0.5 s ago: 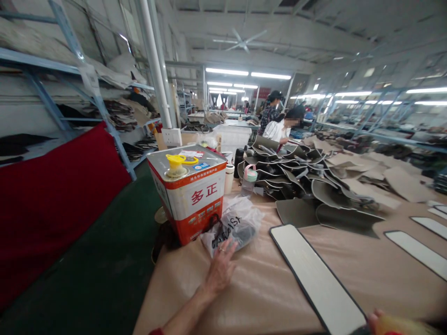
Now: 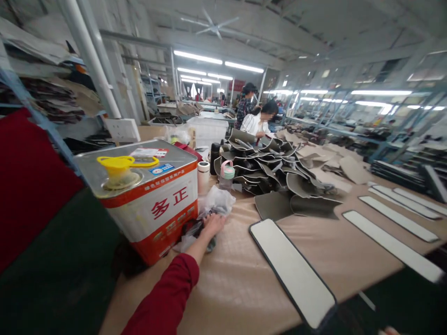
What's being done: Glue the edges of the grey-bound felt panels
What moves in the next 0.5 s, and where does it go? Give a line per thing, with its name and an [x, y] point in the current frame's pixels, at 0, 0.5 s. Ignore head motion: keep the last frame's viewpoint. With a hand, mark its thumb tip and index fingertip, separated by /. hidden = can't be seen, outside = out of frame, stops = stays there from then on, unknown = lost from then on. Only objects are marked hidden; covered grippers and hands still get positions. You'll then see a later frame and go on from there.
translucent plastic bag with black lettering: [208, 217] [213, 227]
left hand: [223, 221]/[221, 214] [300, 308]/[295, 313]

